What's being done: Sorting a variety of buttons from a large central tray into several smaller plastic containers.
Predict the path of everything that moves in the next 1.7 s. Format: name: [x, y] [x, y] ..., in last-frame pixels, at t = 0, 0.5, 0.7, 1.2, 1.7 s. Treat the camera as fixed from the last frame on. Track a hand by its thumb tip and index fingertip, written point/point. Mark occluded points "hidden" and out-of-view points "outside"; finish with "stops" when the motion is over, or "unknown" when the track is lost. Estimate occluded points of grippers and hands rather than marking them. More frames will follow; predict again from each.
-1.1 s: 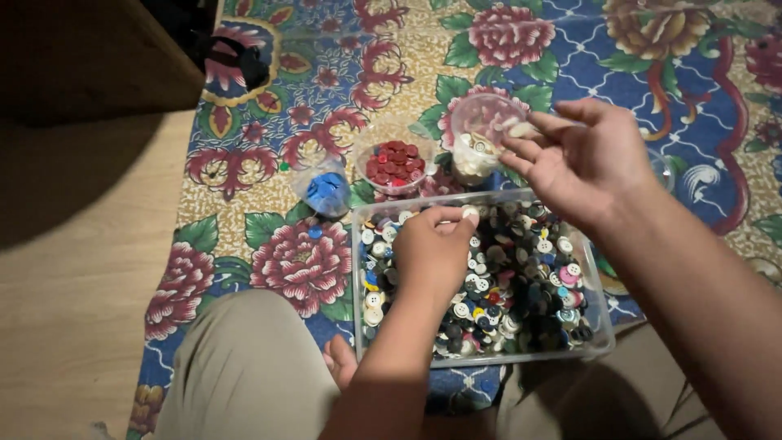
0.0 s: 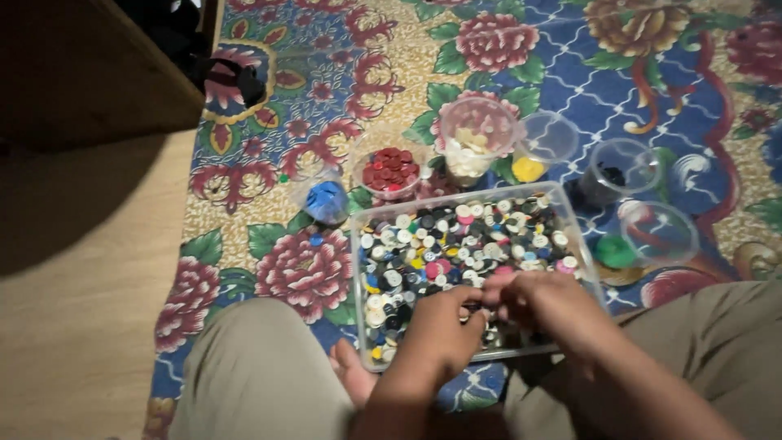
left hand: [477, 319]/[483, 302] [430, 286]/[435, 275] [423, 293]/[430, 285] [424, 306]/[435, 296] [420, 303]/[426, 289]
right hand: [520, 292]/[486, 290] [530, 271]/[511, 272] [506, 249]/[495, 242] [472, 281]/[461, 273] [486, 224]/[503, 212]

